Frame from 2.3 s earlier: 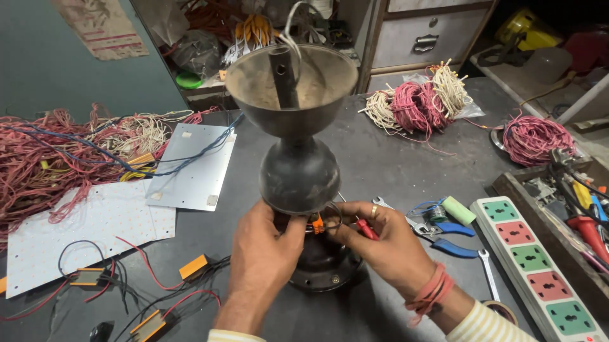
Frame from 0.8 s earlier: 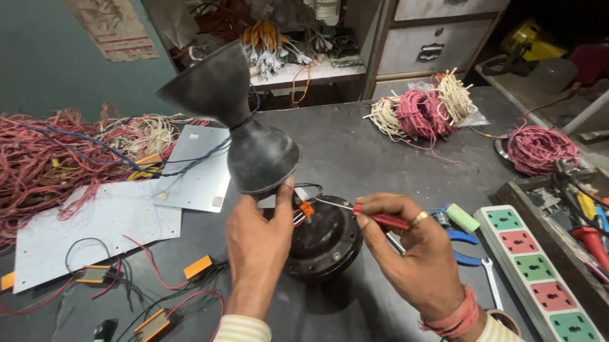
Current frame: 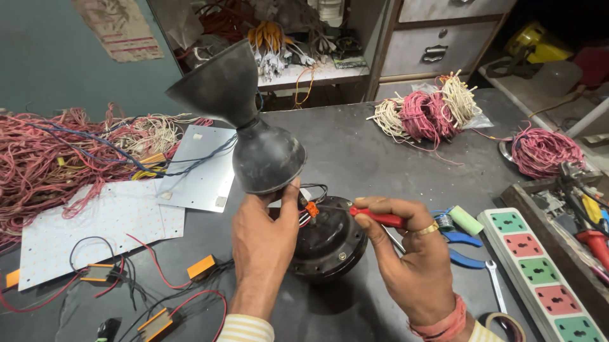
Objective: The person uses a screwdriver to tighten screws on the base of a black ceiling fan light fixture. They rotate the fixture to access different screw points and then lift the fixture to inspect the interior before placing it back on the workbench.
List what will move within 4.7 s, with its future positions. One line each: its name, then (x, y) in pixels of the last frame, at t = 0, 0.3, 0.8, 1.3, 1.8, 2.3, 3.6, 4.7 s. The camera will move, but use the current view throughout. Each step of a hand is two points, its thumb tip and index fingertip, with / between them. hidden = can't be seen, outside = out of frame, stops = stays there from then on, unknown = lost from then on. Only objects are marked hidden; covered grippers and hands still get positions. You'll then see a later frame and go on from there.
black ceiling fan motor with downrod and canopies: (267, 159) (268, 158) (267, 158) (268, 158) (267, 158) (269, 158) (278, 159) (287, 159)
red-handled screwdriver: (367, 215) (366, 214) (365, 215) (362, 219) (360, 228) (351, 219) (367, 228) (372, 236)
left hand: (296, 180)/(283, 187) (296, 180)/(283, 185) (297, 181)/(284, 186) (298, 181)/(283, 188) (295, 182)/(281, 187) (296, 183)/(283, 185) (303, 186)/(289, 191) (309, 190)/(297, 195)
right hand: (363, 225)/(374, 208) (362, 226)/(373, 211) (362, 226)/(373, 211) (357, 230)/(367, 214) (350, 233)/(357, 218) (355, 237)/(353, 220) (351, 235)/(363, 221) (350, 232)/(361, 224)

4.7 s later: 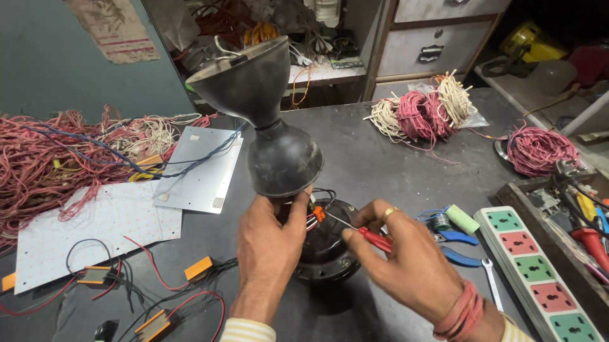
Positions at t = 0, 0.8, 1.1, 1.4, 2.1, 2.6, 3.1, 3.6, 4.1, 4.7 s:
black ceiling fan motor with downrod and canopies: (284, 160) (290, 158) (291, 157) (292, 155) (294, 159) (294, 158) (297, 161) (292, 161) (287, 160) (287, 162)
red-handled screwdriver: (369, 236) (372, 232) (372, 236) (384, 235) (372, 235) (372, 237) (375, 232) (351, 219) (370, 233) (367, 235)
right hand: (347, 232)/(358, 224) (350, 229)/(359, 221) (354, 233)/(360, 226) (355, 227)/(357, 221) (346, 233)/(350, 232) (350, 238)/(350, 220) (355, 234)/(360, 222) (356, 218)/(363, 244) (347, 236)/(353, 223) (348, 236)/(358, 227)

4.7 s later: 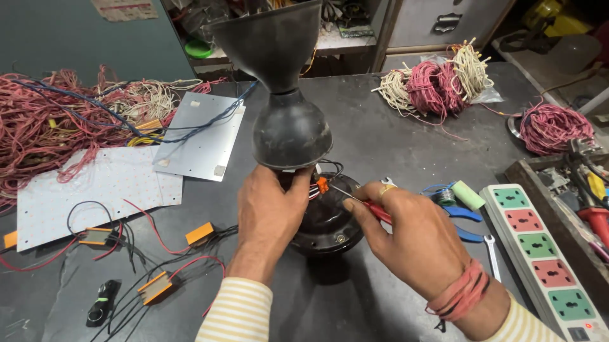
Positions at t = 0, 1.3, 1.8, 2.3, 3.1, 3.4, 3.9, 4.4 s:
black ceiling fan motor with downrod and canopies: (291, 131) (289, 131) (288, 133) (288, 133) (295, 134) (304, 139) (297, 136) (293, 135)
red-handled screwdriver: (370, 207) (367, 202) (369, 203) (368, 203) (361, 200) (392, 214) (354, 199) (362, 203)
right hand: (351, 207)/(361, 200) (353, 206)/(360, 196) (353, 209)/(360, 197) (350, 209)/(357, 197) (350, 208)/(353, 196) (356, 191)/(365, 199) (357, 214)/(353, 197) (356, 211)/(352, 193)

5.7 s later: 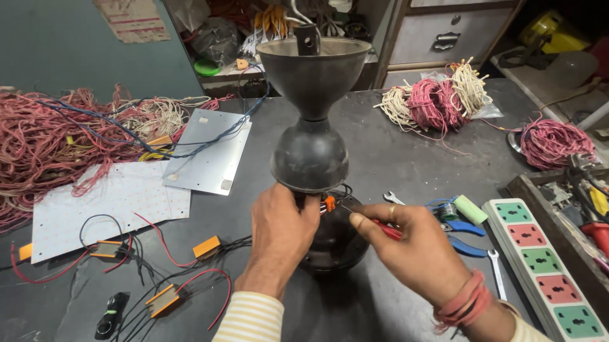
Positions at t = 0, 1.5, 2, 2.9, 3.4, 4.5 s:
black ceiling fan motor with downrod and canopies: (309, 157) (306, 168) (306, 167) (307, 169) (317, 195) (311, 192)
red-handled screwdriver: (383, 228) hidden (382, 244) stops
left hand: (317, 186)/(305, 190) (316, 201)/(307, 203) (316, 199)/(304, 199) (328, 198)/(313, 183) (352, 222)/(334, 187) (343, 208)/(331, 185)
right hand: (356, 221)/(354, 215) (348, 210)/(345, 226) (366, 206)/(358, 223) (369, 209)/(364, 208) (367, 223)/(364, 207) (363, 218)/(365, 205)

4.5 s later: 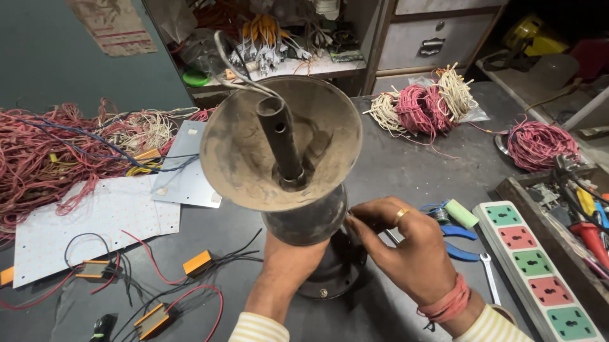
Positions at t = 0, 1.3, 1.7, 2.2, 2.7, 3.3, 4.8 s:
black ceiling fan motor with downrod and canopies: (303, 201) (310, 207) (297, 203) (308, 208) (301, 205) (304, 206) (257, 199)
left hand: (335, 217)/(323, 193) (347, 215)/(330, 195) (326, 219)/(324, 206) (347, 213)/(330, 192) (335, 211)/(328, 199) (336, 210)/(327, 201) (292, 197)/(305, 188)
right hand: (355, 226)/(357, 213) (358, 217)/(354, 215) (370, 208)/(354, 216) (358, 219)/(355, 217) (361, 213)/(346, 217) (366, 211)/(350, 224) (361, 236)/(371, 240)

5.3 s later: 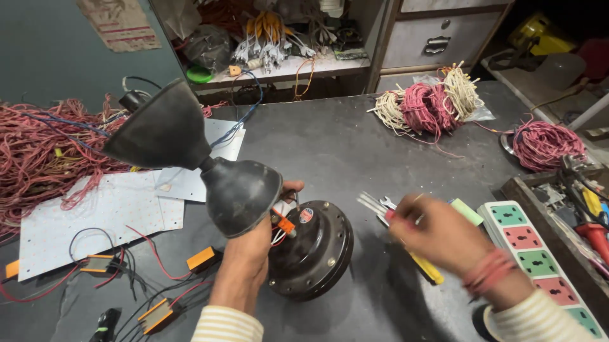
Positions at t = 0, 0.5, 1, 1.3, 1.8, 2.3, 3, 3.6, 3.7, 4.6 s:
red-handled screwdriver: (392, 217) (362, 219) (353, 223) (352, 225) (350, 227) (348, 235) (344, 233) stops
left hand: (274, 188)/(297, 187) (271, 184)/(292, 179) (268, 181)/(288, 179) (272, 182)/(294, 180) (273, 181)/(295, 181) (271, 181)/(294, 180) (275, 179)/(298, 182) stops
right hand: (388, 226)/(397, 223) (353, 225)/(351, 216) (344, 233)/(340, 217) (344, 236)/(340, 220) (340, 238)/(340, 220) (336, 245)/(326, 225) (333, 244)/(328, 212) (332, 238)/(331, 195) (333, 244)/(329, 202) (334, 240)/(332, 205)

